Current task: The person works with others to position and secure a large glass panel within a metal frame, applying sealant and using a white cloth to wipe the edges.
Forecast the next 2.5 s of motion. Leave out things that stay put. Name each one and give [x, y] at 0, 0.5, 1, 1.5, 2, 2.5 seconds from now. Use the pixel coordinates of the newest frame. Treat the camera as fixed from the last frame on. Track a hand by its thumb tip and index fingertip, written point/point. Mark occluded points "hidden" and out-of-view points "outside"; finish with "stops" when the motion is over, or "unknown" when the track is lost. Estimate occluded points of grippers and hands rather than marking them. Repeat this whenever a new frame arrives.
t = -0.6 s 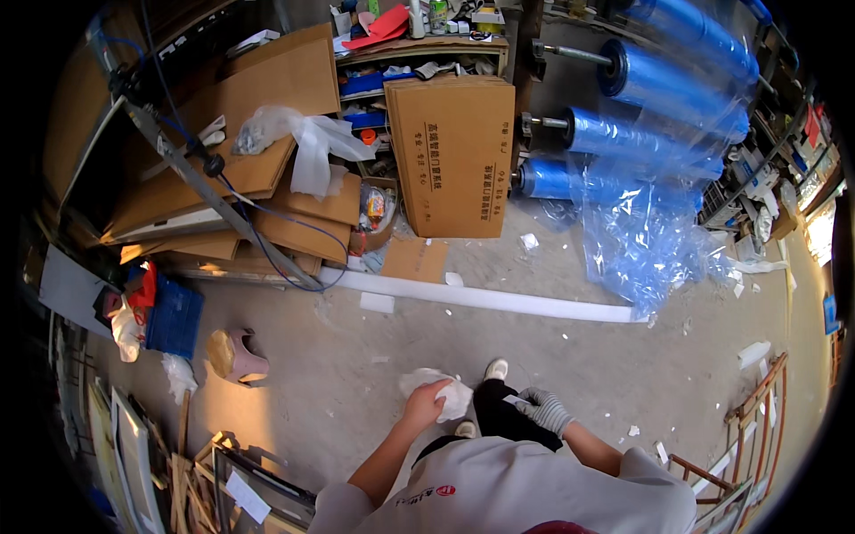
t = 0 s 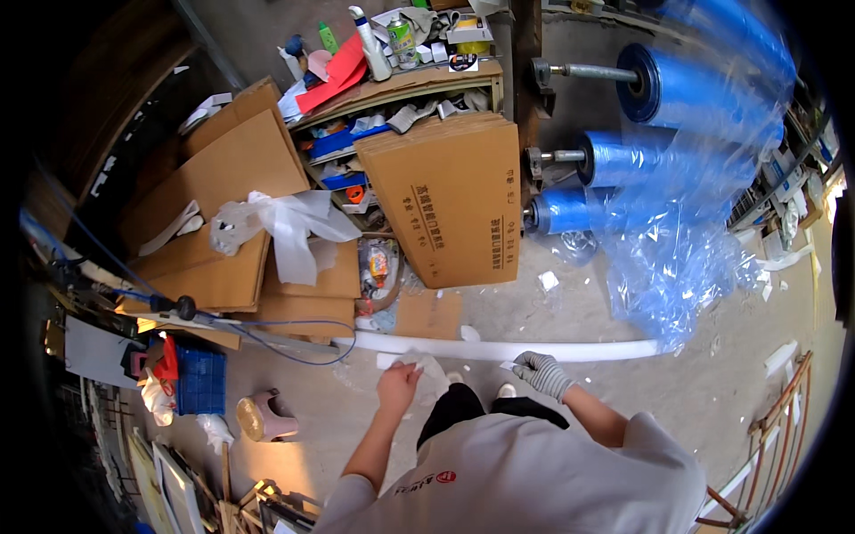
white cloth: [425, 375] [477, 137] [484, 151] stops
gray rag: [413, 19] [413, 19] [413, 19] outside [498, 219] [531, 295]
small scraper blade: [509, 366] [546, 332] [518, 302] [545, 284] hidden hidden
left hand: [421, 371]/[415, 370] [464, 125]/[454, 123] [454, 36]/[439, 29] [457, 31]/[435, 7] [448, 199]/[462, 184] [372, 30]/[368, 31]
right hand: [516, 371]/[518, 368] [549, 335]/[548, 338] [523, 308]/[524, 310] [544, 289]/[546, 290] [506, 223]/[508, 230] [518, 284]/[516, 294]

